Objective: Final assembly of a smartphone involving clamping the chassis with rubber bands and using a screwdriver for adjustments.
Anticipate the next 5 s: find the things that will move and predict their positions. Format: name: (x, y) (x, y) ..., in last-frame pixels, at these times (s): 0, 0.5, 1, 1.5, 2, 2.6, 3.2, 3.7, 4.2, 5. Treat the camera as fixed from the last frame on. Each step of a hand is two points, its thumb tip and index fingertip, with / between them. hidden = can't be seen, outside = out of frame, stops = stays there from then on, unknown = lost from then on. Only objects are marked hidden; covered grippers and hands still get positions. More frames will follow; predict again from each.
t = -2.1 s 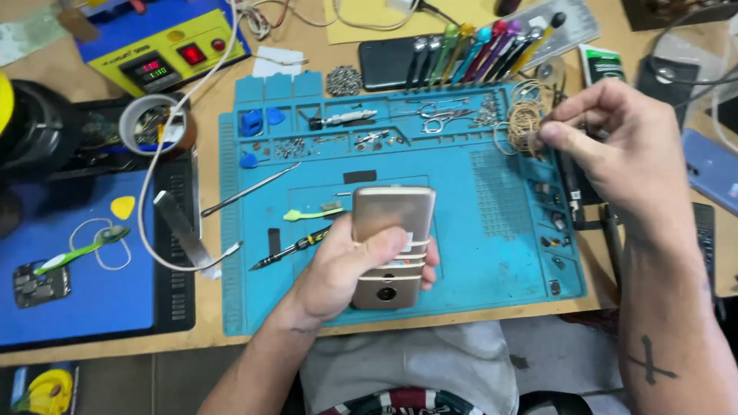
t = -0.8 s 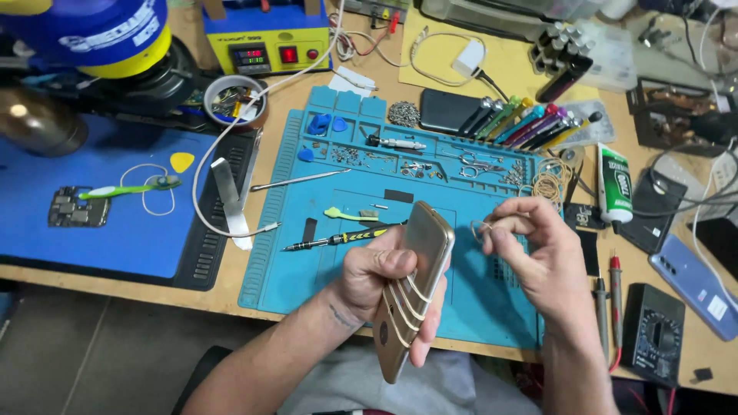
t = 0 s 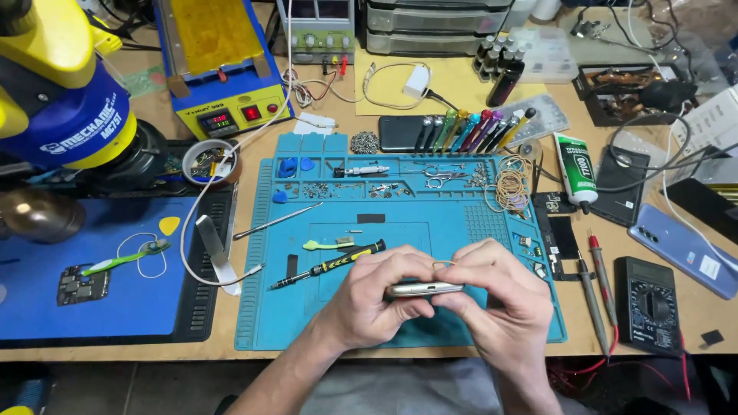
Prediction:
gold smartphone: (423, 292) (426, 294) (436, 297) (438, 340) (432, 350) (426, 361) (412, 332) (449, 395) (406, 347) (387, 365)
tan rubber band: (444, 264) (446, 272) (460, 272) (476, 302) (493, 335) (471, 324) (542, 357) (476, 384) (478, 336) (423, 353)
left hand: (432, 315)/(434, 278) (410, 302)/(432, 282) (445, 313)/(451, 291) (446, 335)/(470, 313) (434, 337)/(465, 344) (447, 360)/(465, 331) (425, 311)/(444, 299) outside/(494, 371) (415, 339)/(427, 310) (404, 361)/(420, 339)
right hand: (438, 292)/(441, 274) (440, 300)/(443, 283) (460, 296)/(461, 281) (473, 308)/(468, 299) (559, 360)/(550, 364) (473, 408)/(473, 235) (552, 361)/(494, 319) (459, 394)/(454, 294) (596, 339)/(530, 277) outside/(419, 389)

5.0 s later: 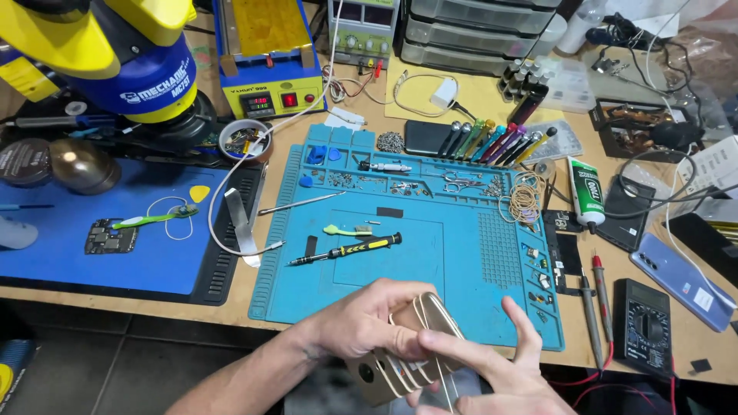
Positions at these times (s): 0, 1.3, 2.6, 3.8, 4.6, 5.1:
gold smartphone: (406, 350) (456, 299) (450, 251) (443, 251) (443, 249) (433, 257)
tan rubber band: (432, 352) (462, 302) (450, 255) (446, 248) (445, 248) (435, 260)
left hand: (425, 347)/(436, 332) (456, 301)/(468, 291) (418, 246)/(425, 233) (414, 242)/(420, 238) (414, 243)/(419, 237) (441, 269)/(439, 254)
right hand: (440, 412)/(425, 385) (490, 271)/(471, 253) (488, 247)/(484, 245) (483, 246)/(477, 248) (481, 242)/(476, 250) (490, 248)/(483, 240)

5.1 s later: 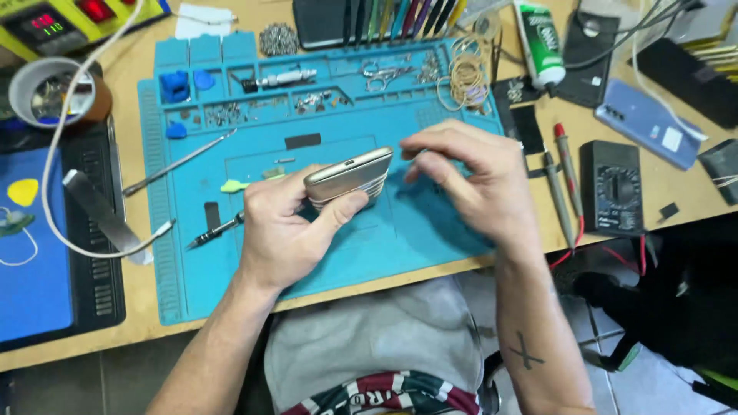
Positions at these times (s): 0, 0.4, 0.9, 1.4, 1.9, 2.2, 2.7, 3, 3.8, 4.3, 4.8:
gold smartphone: (348, 184) (354, 164) (351, 203) (387, 213) (388, 247) (381, 251) (363, 265) (357, 308) (384, 337) (364, 365) (347, 368)
tan rubber band: (352, 188) (354, 168) hidden hidden hidden hidden hidden hidden hidden hidden hidden
tan rubber band: hidden hidden hidden (470, 203) (446, 200) (435, 198) (490, 225) (432, 258) (435, 316) (437, 360) (380, 352)
left hand: (362, 197)/(356, 179) (368, 195)/(391, 149) (374, 255)/(389, 150) (407, 234)/(392, 216) (412, 233)/(421, 221) (404, 231)/(418, 223) (377, 240)/(402, 238) (376, 305)/(403, 293) (407, 328)/(419, 304) (389, 371)/(417, 325) (360, 374)/(396, 322)
right hand: (418, 151)/(409, 142) (446, 109)/(457, 100) (438, 90)/(459, 87) (473, 170)/(465, 172) (456, 209)/(445, 182) (446, 200)/(432, 187) (515, 220)/(519, 187) (430, 325)/(460, 130) unknown

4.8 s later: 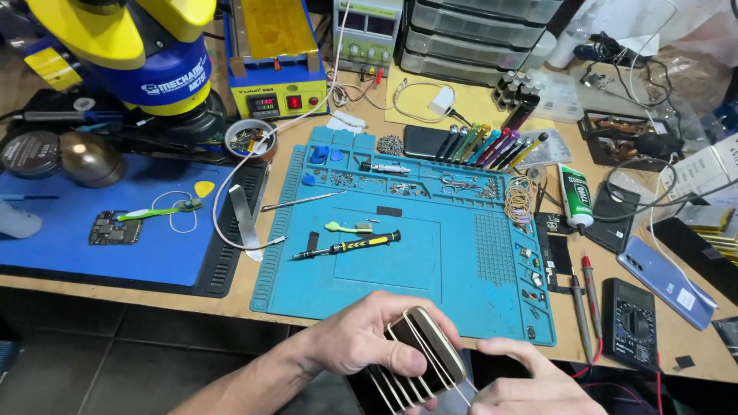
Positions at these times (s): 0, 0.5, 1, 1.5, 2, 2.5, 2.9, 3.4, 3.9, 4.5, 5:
gold smartphone: (409, 364) (446, 301) (423, 274) (440, 269) (417, 241) (419, 238) (422, 244) (424, 240) (422, 241) (422, 240) (406, 239)
tan rubber band: (438, 357) (480, 333) (480, 293) (455, 260) (421, 221) (421, 230) (424, 243) (424, 239) (423, 240) (423, 239) (407, 226)
left hand: (424, 364)/(449, 345) (448, 302)/(455, 276) (467, 283)/(474, 266) (444, 285)/(444, 265) (416, 221)/(425, 218) (403, 227)/(422, 217) (393, 240)/(398, 226) (392, 237)/(396, 224) (392, 238)/(396, 224) (391, 236)/(396, 223) (396, 220)/(408, 211)
right hand: (487, 409)/outside (510, 348)/(528, 262) (476, 291)/(513, 228) (480, 265)/(478, 235) (448, 229)/(453, 209) (452, 227)/(451, 224) (453, 240)/(460, 241) (455, 241)/(460, 243) (454, 241)/(461, 246) (453, 242)/(457, 244) (410, 269)/(419, 240)

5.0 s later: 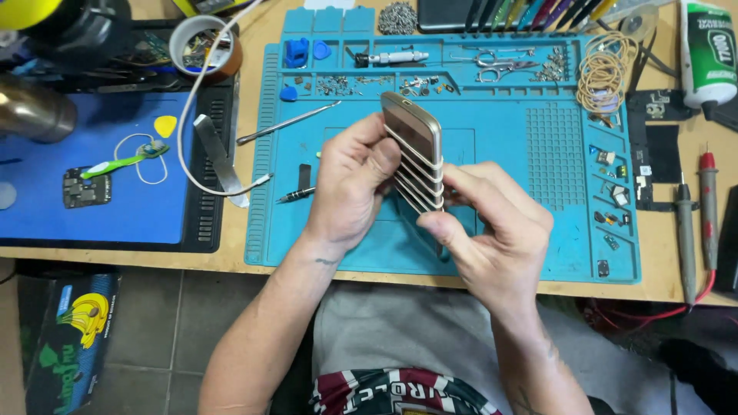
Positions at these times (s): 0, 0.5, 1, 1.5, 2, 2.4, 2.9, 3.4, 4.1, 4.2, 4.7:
gold smartphone: (415, 171) (410, 161) (401, 158) (391, 155) (386, 166) (407, 204) (395, 206) (398, 196) (420, 201) (418, 201) (414, 228)
tan rubber band: (415, 151) (408, 126) (399, 132) (389, 139) (392, 146) (394, 151) (396, 157) (394, 151) (413, 188) (410, 188) hidden
left hand: (395, 146)/(419, 126) (395, 123)/(421, 127) (388, 128)/(410, 126) (380, 155)/(394, 124) (380, 169)/(379, 144) (392, 169)/(421, 147) (362, 160)/(443, 149) (346, 161)/(438, 135) (420, 202)/(450, 202) (424, 207)/(456, 206) (432, 238)/(461, 221)
right hand: (421, 217)/(434, 170) (394, 242)/(423, 164) (383, 250)/(410, 164) (427, 218)/(429, 181) (429, 229)/(422, 206) (418, 219)/(424, 190) (496, 202)/(487, 250) (434, 258)/(438, 248) (464, 250)/(447, 216) (466, 247)/(451, 204) (485, 224)/(459, 253)

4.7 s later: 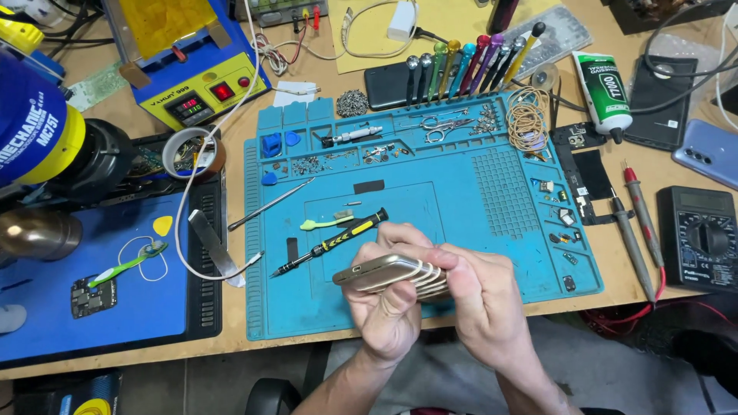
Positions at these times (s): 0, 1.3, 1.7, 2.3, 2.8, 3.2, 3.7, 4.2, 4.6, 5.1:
gold smartphone: (392, 277) (474, 253) (494, 261) (484, 253) (486, 251) (490, 249) (483, 271) (484, 276) (485, 280) (486, 269)
left hand: (405, 285)/(428, 264) (442, 278)/(445, 257) (445, 275)/(453, 283) (468, 256)/(464, 267) (461, 250)/(465, 268) (470, 249)/(465, 265) (451, 258)/(464, 203) (452, 255)/(465, 236) (445, 250)/(460, 242) (448, 264)/(446, 262)
right hand: (452, 261)/(439, 289) (479, 272)/(472, 226) (469, 272)/(480, 243) (462, 261)/(476, 258) (474, 259)/(480, 252) (467, 260)/(477, 254) (492, 275)/(500, 212) (488, 276)/(494, 210) (489, 279)/(486, 211) (482, 280)/(523, 216)

